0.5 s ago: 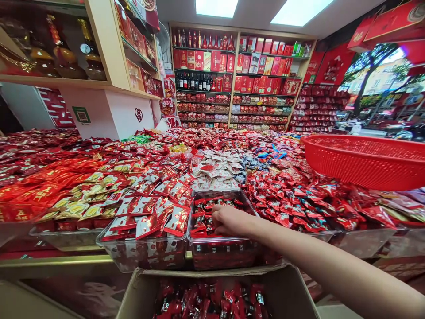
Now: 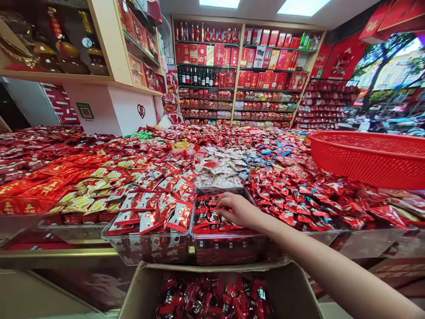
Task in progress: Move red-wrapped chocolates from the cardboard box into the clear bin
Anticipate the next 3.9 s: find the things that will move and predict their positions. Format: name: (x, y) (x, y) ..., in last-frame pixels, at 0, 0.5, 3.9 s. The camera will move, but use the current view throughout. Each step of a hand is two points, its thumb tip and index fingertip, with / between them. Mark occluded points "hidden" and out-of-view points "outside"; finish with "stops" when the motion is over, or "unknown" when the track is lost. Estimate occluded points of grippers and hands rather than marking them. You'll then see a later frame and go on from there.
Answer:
right hand: (220, 213)/(217, 215) (218, 305)/(218, 301) (211, 308)/(217, 301)

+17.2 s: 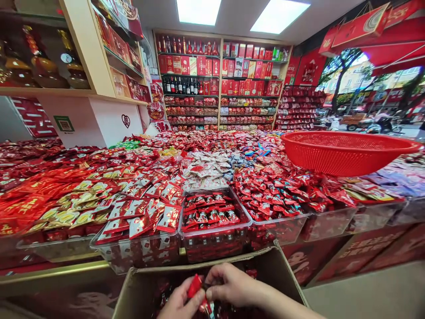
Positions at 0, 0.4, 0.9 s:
red-wrapped chocolate: (199, 286) (208, 277) (207, 278)
right hand: (209, 295)/(206, 290) (215, 267)/(218, 278) (217, 287)/(212, 282)

